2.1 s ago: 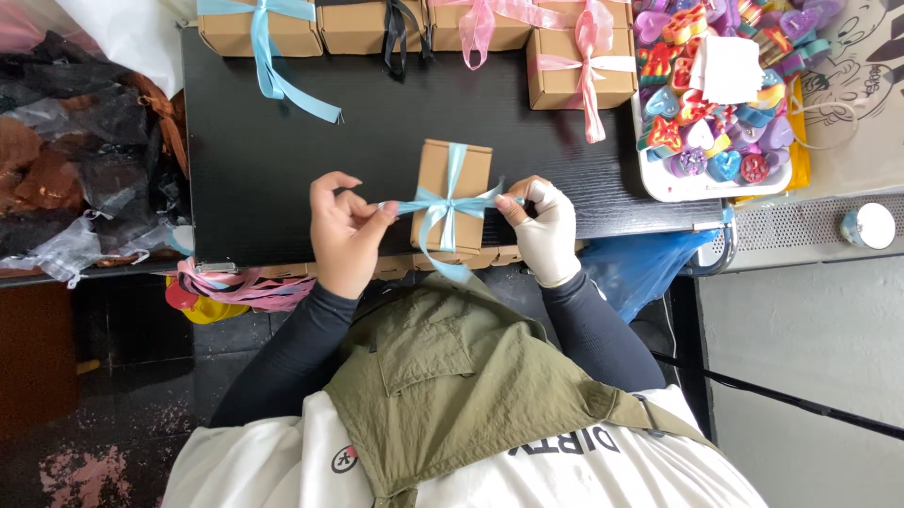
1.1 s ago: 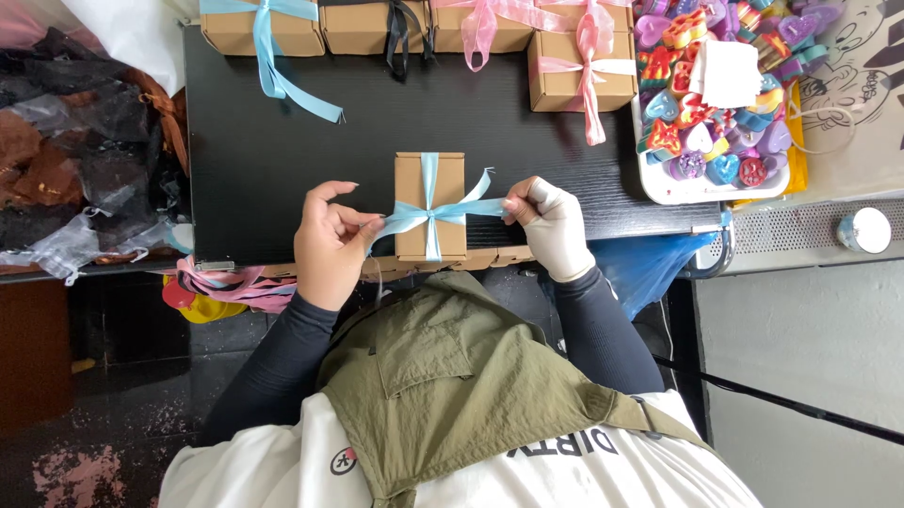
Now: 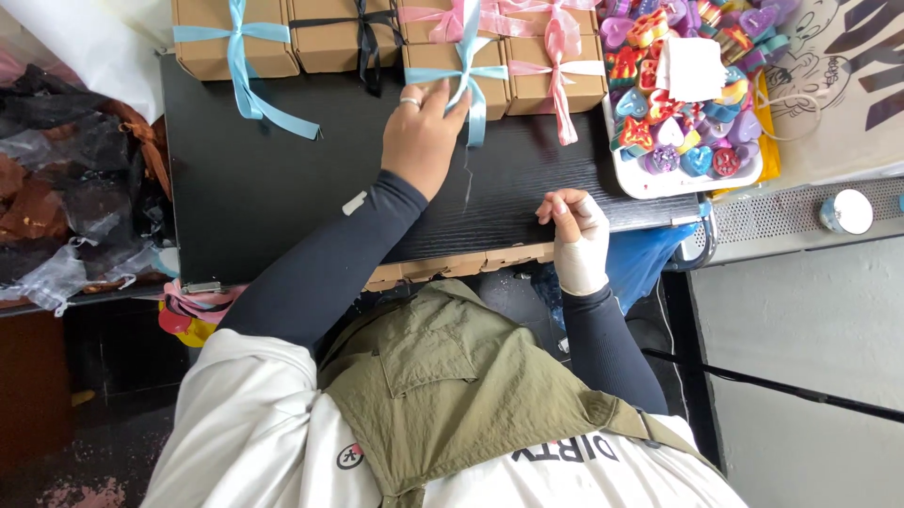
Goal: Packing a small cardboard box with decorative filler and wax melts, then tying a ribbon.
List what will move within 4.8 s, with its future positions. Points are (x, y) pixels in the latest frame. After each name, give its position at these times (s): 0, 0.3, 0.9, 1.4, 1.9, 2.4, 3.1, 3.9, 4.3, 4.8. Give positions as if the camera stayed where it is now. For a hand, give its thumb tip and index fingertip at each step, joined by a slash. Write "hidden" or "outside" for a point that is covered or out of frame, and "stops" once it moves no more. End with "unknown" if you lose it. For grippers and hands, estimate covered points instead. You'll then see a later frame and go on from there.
closed cardboard gift box: (456, 79) (460, 80) (507, 87) stops
light blue ribbon: (466, 73) (466, 74) (486, 69) stops
open cardboard box with hinged lid: hidden hidden hidden hidden hidden (458, 278) (404, 169) (433, 167) stops
left hand: (448, 118)/(467, 94) (439, 116)/(471, 76) (344, 221)/(334, 187) (345, 217)/(344, 194) (346, 214)/(345, 195) (430, 334)/(420, 274) (359, 172)/(329, 147) (524, 328)/(534, 328) (533, 307)/(517, 290) (532, 301)/(535, 257)
right hand: (553, 202)/(545, 198) (569, 237)/(561, 238) (485, 259)/(494, 255) (479, 252)/(489, 236) (457, 258)/(464, 252) (496, 252)/(467, 248) (599, 227)/(582, 244) (568, 254)/(555, 260) (544, 274)/(546, 268) (546, 281)/(548, 276)

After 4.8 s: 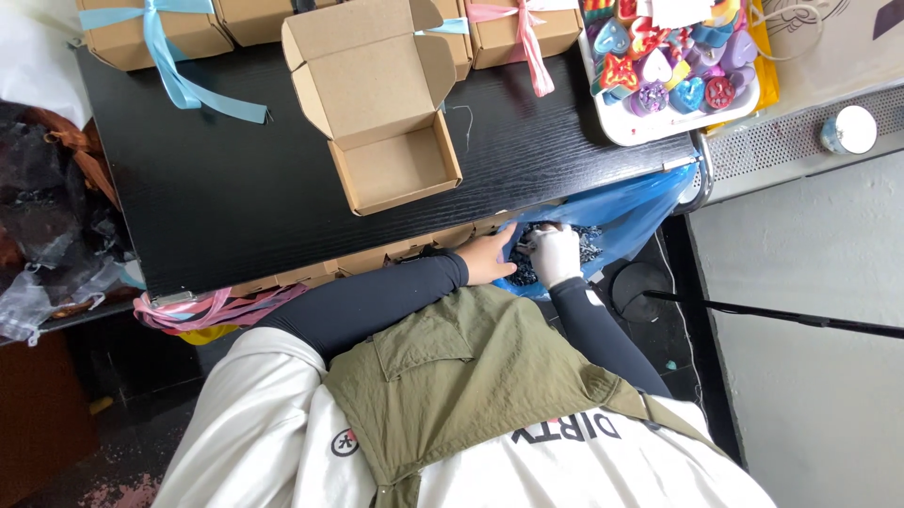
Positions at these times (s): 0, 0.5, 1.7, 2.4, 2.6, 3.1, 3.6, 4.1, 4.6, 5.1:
clump of shredded paper filler: hidden (535, 240) (531, 250) (538, 234) (527, 249) (536, 242) (543, 236) (547, 234) (564, 231) (465, 220)
left hand: (514, 267)/(515, 220) (531, 265)/(525, 234) (515, 256)/(519, 224) (522, 252)/(521, 246) (518, 245)/(511, 246) (518, 257)/(517, 244) (521, 257)/(512, 250) (516, 262)/(512, 245) (513, 271)/(528, 242) (435, 183)/(469, 221)
right hand: (529, 245)/(531, 239) (568, 221)/(548, 217) (525, 240)/(534, 235) (531, 243)/(548, 211) (523, 264)/(519, 226) (550, 217)/(546, 218) (524, 239)/(533, 226) (522, 242)/(539, 242) (593, 214)/(561, 207) (451, 216)/(472, 192)

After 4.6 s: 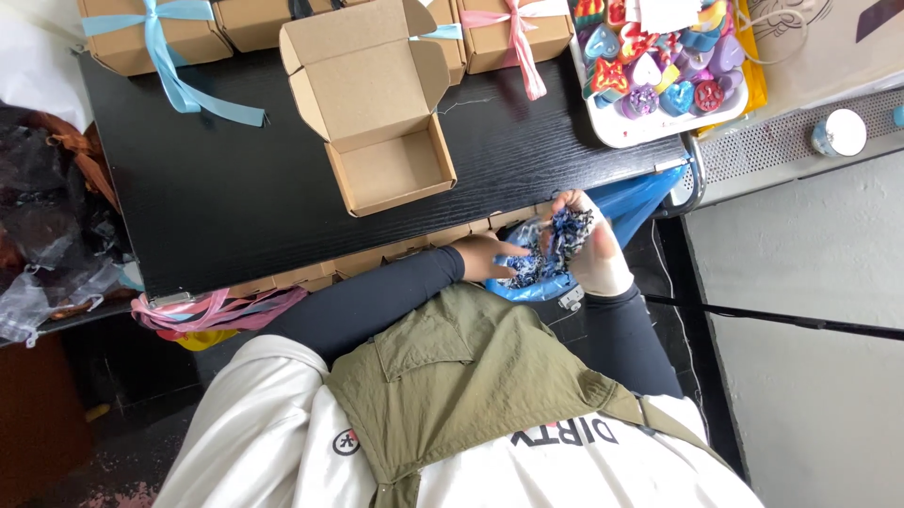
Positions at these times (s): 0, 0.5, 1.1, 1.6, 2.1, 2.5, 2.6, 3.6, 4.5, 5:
clump of shredded paper filler: (565, 236) (472, 224) (426, 197) (387, 175) (387, 171) (395, 183) (391, 185) (390, 180) (399, 180) (399, 180)
white wiping tissue: (667, 14) (667, 14) (667, 14) (667, 14) (667, 14) (667, 14) (667, 14) (667, 14) (667, 14) outside
left hand: (513, 276)/(528, 248) (439, 188)/(472, 225) (407, 207)/(439, 184) (409, 194)/(378, 103) (383, 250)/(364, 202) (374, 252)/(359, 204) (371, 244)/(358, 191) (378, 228)/(347, 209) (364, 217)/(341, 192) (358, 210)/(332, 180)
right hand: (593, 219)/(561, 212) (455, 220)/(475, 197) (391, 212)/(370, 174) (415, 234)/(425, 197) (394, 255)/(388, 197) (424, 248)/(426, 193) (418, 243)/(416, 184) (397, 255)/(397, 196) (580, 56)/(594, 55) (664, 2)/outside

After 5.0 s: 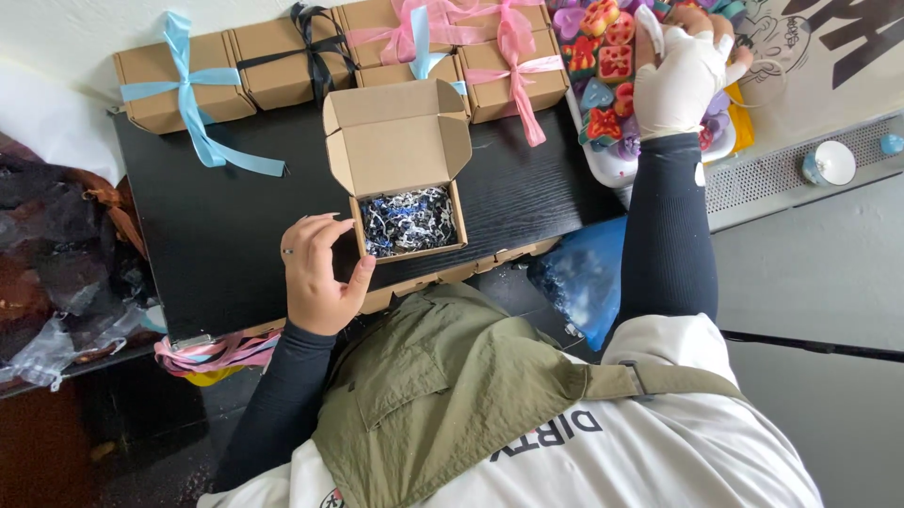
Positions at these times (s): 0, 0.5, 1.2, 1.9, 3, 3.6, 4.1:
white wiping tissue: (650, 28) (724, 108) (685, 104) (667, 124) (501, 287) (458, 271) (483, 279)
purple heart wax melt: hidden hidden hidden hidden (473, 307) (441, 276) (437, 275)
left hand: (372, 252)/(348, 225) (368, 246)/(341, 221) (374, 244)/(349, 216) (370, 247)/(346, 218) (455, 295)/(489, 266) (433, 291)/(416, 229) (448, 303)/(430, 240)
right hand: (647, 49)/(658, 35) (696, 98)/(712, 80) (632, 137)/(650, 105) (632, 139)/(660, 106) (490, 286)/(467, 279) (464, 298)/(433, 255) (459, 272)/(454, 262)

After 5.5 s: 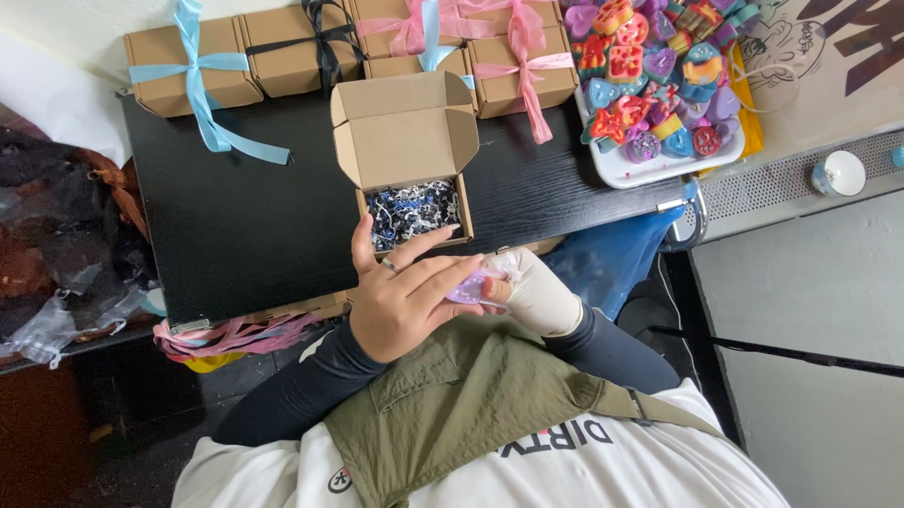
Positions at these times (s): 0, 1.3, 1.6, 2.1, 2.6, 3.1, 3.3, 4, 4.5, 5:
white wiping tissue: (500, 268) (654, 203) (511, 283) (504, 217) (449, 313) (447, 257) (467, 260) (620, 209) (666, 202) (676, 185)
purple heart wax melt: (470, 286) (299, 230) stops
round purple glitter wax melt: (641, 147) (628, 170) (470, 294) (423, 260) (402, 246) (453, 288) (452, 287) (347, 264) (255, 248) (260, 254)
left hand: (478, 306)/(475, 261) (336, 235)/(284, 195) (458, 328)/(457, 233) (434, 281)/(431, 238) (416, 268)/(396, 229) (457, 294)/(451, 261) (456, 298)/(453, 258) (368, 274)/(329, 246) (276, 257)/(242, 247) (282, 266)/(247, 250)
right hand: (489, 287)/(481, 297) (610, 187)/(642, 176) (486, 320)/(475, 263) (491, 232)/(490, 183) (451, 290)/(435, 249) (489, 284)/(442, 244) (487, 291)/(439, 252) (591, 196)/(605, 197) (661, 168)/(681, 179) (657, 165)/(694, 144)

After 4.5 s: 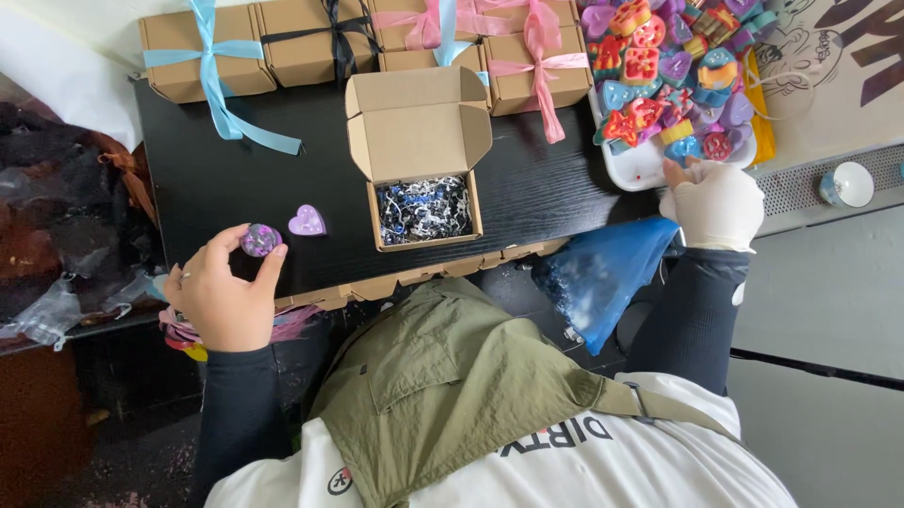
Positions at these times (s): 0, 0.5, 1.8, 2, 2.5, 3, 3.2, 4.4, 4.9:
white wiping tissue: (670, 206) (680, 190) (462, 235) (426, 262) (467, 285) (472, 268) (473, 299) (646, 166) (658, 175)
blue heart wax melt: (684, 148) (677, 154) (411, 304) (387, 292) (397, 313) (401, 325) (417, 326) (326, 279) (333, 263)
left hand: (280, 250)/(246, 238) (286, 259)/(251, 242) (433, 311)/(432, 248) (420, 289)/(406, 226) (446, 316)/(431, 252) (441, 334)/(437, 268) (460, 329)/(462, 280) (352, 289)/(322, 253) (353, 277)/(340, 238)
right hand: (666, 172)/(685, 184) (661, 169)/(700, 150) (468, 220)/(467, 214) (435, 283)/(437, 258) (444, 290)/(459, 285) (467, 272)/(468, 258) (479, 295)/(435, 250) (665, 186)/(664, 171) (618, 182)/(616, 170)

